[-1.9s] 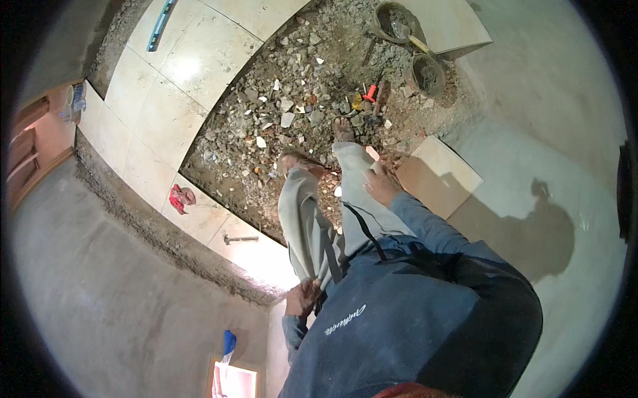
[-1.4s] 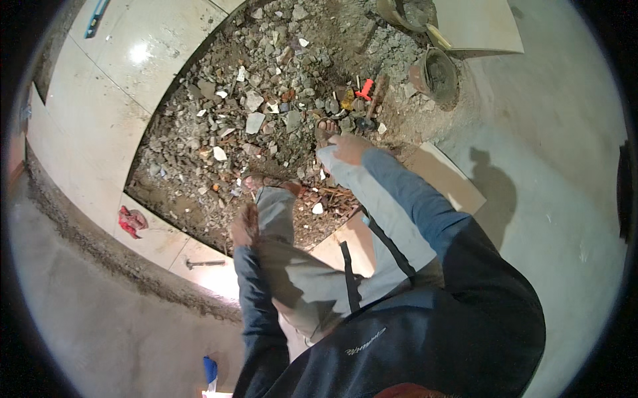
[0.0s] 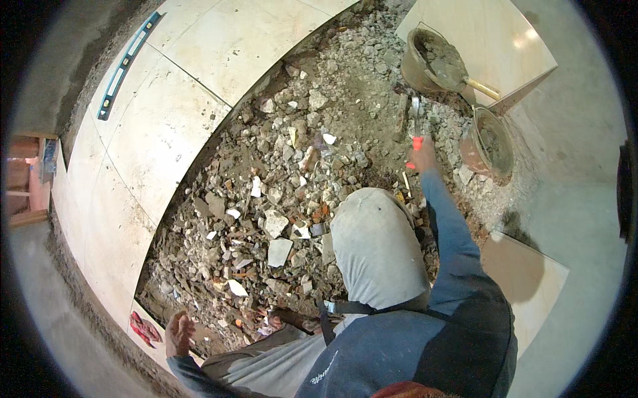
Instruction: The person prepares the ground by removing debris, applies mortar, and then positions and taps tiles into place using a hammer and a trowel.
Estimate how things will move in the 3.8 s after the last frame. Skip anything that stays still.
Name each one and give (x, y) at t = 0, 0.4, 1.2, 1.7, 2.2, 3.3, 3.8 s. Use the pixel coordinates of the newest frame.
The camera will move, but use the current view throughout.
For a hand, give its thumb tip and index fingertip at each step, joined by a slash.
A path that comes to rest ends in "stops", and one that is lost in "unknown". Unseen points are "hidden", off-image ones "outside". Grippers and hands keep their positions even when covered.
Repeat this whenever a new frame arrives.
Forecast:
rubber mallet with wooden handle: (433, 210) (433, 210) (433, 210) (438, 199) (418, 185) (106, 332) (112, 352)
trowel with pale handle: (468, 81) (468, 81) (468, 81) (468, 81) (468, 81) (457, 77) (343, 105)
chisel with red handle: (417, 137) (390, 106) (483, 215) (491, 228) stops
dark metal chisel: (402, 115) (393, 98) (479, 200) hidden hidden hidden hidden
left hand: (183, 316)/(186, 314) (180, 323)/(183, 321) (147, 298)/(148, 291) (172, 300)/(169, 292) (194, 288)/(192, 277) (123, 327)/(130, 335) (117, 347)/(123, 347)
right hand: (412, 149)/(420, 140) (392, 116)/(399, 110) (479, 221)/(485, 221) (428, 207)/(439, 202) (407, 192)/(409, 172) (469, 89)/(468, 72) (364, 101)/(357, 83)

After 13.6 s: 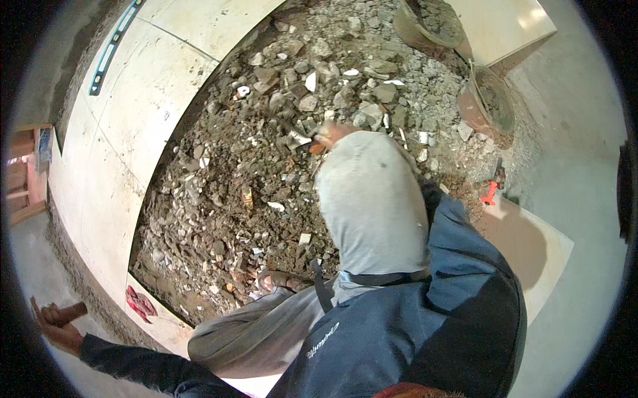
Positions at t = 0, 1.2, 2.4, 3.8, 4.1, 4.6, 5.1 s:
rubber mallet with wooden handle: (58, 316) (162, 249) (168, 266) (169, 252) (235, 260) (242, 264) outside
trowel with pale handle: (297, 127) (344, 91) (379, 57) (328, 91) (284, 90) (348, 85) (535, 305)
right hand: (318, 139)/(328, 135) (338, 116)/(343, 109) (383, 74)/(388, 65) (343, 89)/(340, 70) (299, 84)/(296, 66) (370, 99)/(369, 77) (548, 315)/(551, 305)

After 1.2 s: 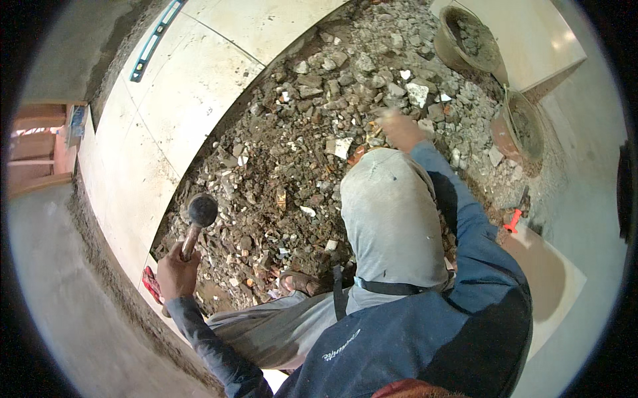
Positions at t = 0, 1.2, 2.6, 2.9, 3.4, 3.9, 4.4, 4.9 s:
rubber mallet with wooden handle: (193, 237) (195, 254) (200, 240) (265, 256) (274, 260) outside outside outside
trowel with pale handle: (384, 107) (420, 76) (369, 106) (327, 101) (389, 104) (539, 335) (444, 391) (432, 381)
left hand: (197, 253)/(186, 247) (198, 272)/(188, 262) (198, 260)/(188, 250) (267, 261)/(266, 262) (283, 288)/(283, 277) outside outside outside
right hand: (376, 131)/(381, 124) (422, 93)/(427, 85) (384, 105)/(382, 86) (342, 96)/(340, 78) (409, 120)/(409, 98) (549, 347)/(554, 338) outside outside/(433, 396)

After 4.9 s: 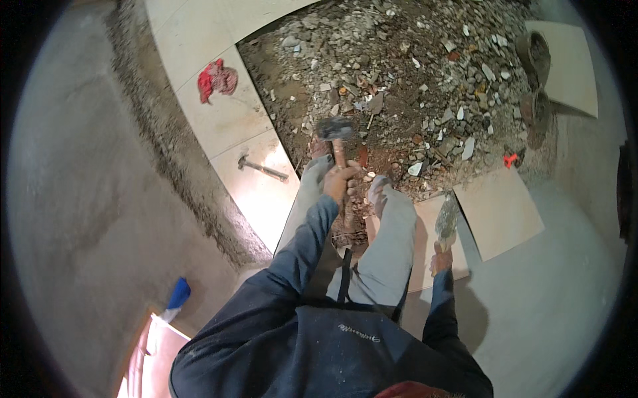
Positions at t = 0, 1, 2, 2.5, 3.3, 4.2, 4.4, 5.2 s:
rubber mallet with wooden handle: (340, 161) (299, 96) (276, 131) (294, 103) (275, 92) (274, 105) (278, 95) (279, 104)
trowel with pale handle: (446, 224) (410, 95) (359, 73) (421, 96) (391, 133) (406, 143) (404, 150) (441, 127)
left hand: (357, 169)/(356, 168) (294, 100)/(311, 92) (273, 124)/(281, 111) (299, 99)/(308, 83) (284, 93)/(287, 80) (276, 103)/(286, 91) (283, 97)/(290, 83) (285, 103)/(293, 91)
right hand: (435, 245)/(441, 242) (398, 107)/(406, 107) (363, 96)/(371, 90) (427, 119)/(434, 117) (407, 142)/(417, 138) (418, 151)/(424, 148) (415, 162)/(423, 161) (441, 137)/(451, 138)

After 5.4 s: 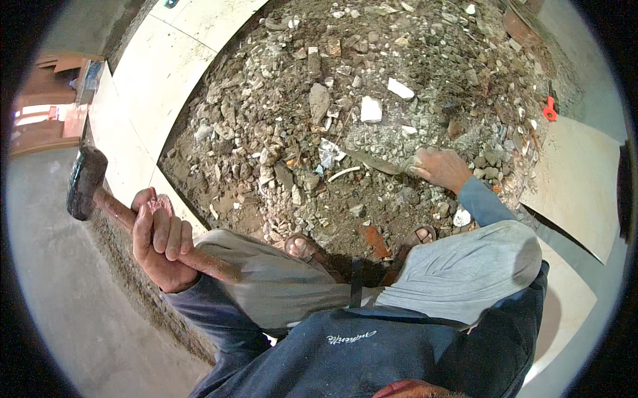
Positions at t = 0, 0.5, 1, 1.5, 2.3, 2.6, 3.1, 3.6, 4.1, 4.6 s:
rubber mallet with wooden handle: (124, 217) (123, 224) (117, 235) (115, 238) (117, 251) (116, 236) (115, 259) (110, 249) (118, 251) (128, 219)
trowel with pale handle: (384, 165) (498, 82) (297, 150) (424, 34) (386, 38) (332, 68) (290, 53) (282, 24) (389, 23) (319, 81)
left hand: (142, 212)/(145, 190) (135, 220)/(140, 197) (140, 234)/(144, 203) (136, 236)/(138, 207) (137, 247)/(138, 221) (139, 238)/(140, 210) (136, 258)/(137, 235) (137, 253)/(138, 231) (141, 251)/(142, 228) (155, 221)/(159, 196)
right hand: (418, 171)/(425, 156) (502, 99)/(513, 92) (330, 146)/(336, 131) (428, 49)/(443, 48) (395, 64)/(408, 57) (351, 72)/(355, 65) (315, 59)/(327, 50) (297, 42)/(312, 39) (396, 40)/(410, 38) (345, 83)/(356, 73)

